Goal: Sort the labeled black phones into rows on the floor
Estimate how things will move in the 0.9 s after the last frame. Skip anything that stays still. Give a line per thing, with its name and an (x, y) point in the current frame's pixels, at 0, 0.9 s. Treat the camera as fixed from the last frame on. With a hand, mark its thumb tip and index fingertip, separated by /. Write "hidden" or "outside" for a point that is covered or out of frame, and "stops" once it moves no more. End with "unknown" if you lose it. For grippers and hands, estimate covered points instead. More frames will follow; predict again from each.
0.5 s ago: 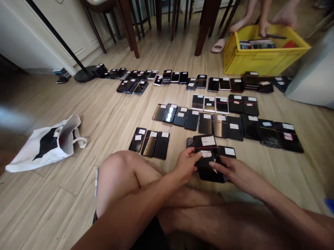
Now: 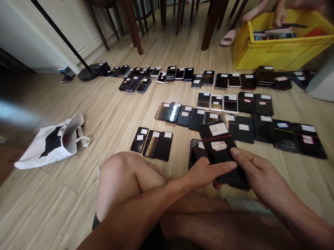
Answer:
left hand: (239, 164)/(230, 173) (237, 166)/(236, 162)

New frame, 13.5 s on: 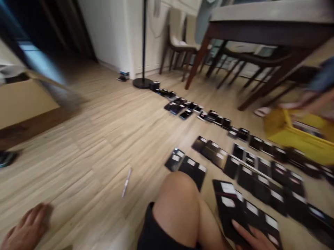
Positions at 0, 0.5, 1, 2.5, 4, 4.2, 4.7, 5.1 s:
rubber-banded bundle of labeled black phones: (231, 210) (290, 203) (290, 203) (270, 199) stops
right hand: (232, 214)/(233, 221) (301, 218)/(292, 230) (292, 217)/(281, 229) (276, 210)/(259, 216) (277, 210)/(258, 216) (277, 210)/(259, 216) (274, 210)/(258, 216) (273, 209)/(258, 216)

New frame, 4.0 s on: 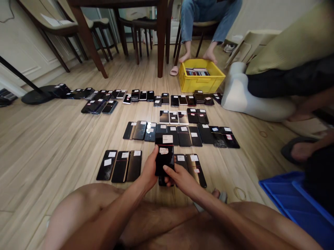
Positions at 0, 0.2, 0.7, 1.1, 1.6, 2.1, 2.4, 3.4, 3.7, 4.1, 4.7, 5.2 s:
rubber-banded bundle of labeled black phones: (164, 155) (164, 155) (164, 155) (164, 155) (164, 155) (163, 154) (163, 155) (163, 155) (168, 162) (165, 163) (161, 157) (164, 156)
left hand: (158, 144)/(173, 155) (158, 144)/(173, 155) (159, 144)/(173, 154) (159, 144)/(173, 154) (157, 144)/(173, 154) (151, 139)/(164, 148) (157, 141)/(161, 144) (157, 141)/(163, 147) (164, 145)/(169, 151) (162, 146)/(164, 154) (157, 142)/(159, 148) (158, 145)/(162, 151)
right hand: (163, 165)/(164, 173) (162, 165)/(164, 174) (162, 165)/(164, 173) (162, 165)/(164, 173) (162, 165)/(164, 173) (161, 166)/(165, 173) (162, 166)/(165, 172) (166, 159)/(170, 170) (177, 148)/(178, 158) (173, 153)/(174, 166) (162, 166)/(164, 172) (166, 164)/(168, 172)

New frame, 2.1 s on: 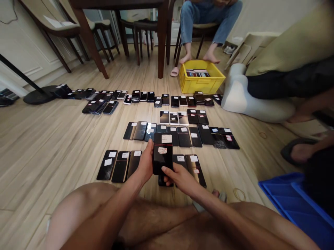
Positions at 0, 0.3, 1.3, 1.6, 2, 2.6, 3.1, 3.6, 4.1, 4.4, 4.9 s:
rubber-banded bundle of labeled black phones: (163, 154) (163, 155) (163, 156) (168, 162) (165, 163) (161, 157) (164, 156) (163, 161) (171, 161) (174, 164) (170, 164)
left hand: (152, 139)/(164, 149) (157, 141)/(161, 144) (158, 141)/(163, 147) (164, 146)/(169, 151) (163, 146)/(164, 154) (157, 142)/(159, 148) (158, 145)/(162, 151) (161, 147)/(164, 153) (169, 153)/(173, 158) (171, 154)/(175, 159) (169, 153)/(172, 159)
right hand: (161, 166)/(165, 173) (162, 166)/(165, 172) (166, 159)/(170, 170) (177, 148)/(178, 159) (173, 154)/(174, 166) (162, 166)/(164, 173) (166, 164)/(168, 172) (163, 169)/(165, 174) (171, 156)/(172, 162) (176, 151)/(174, 156) (172, 155)/(172, 164)

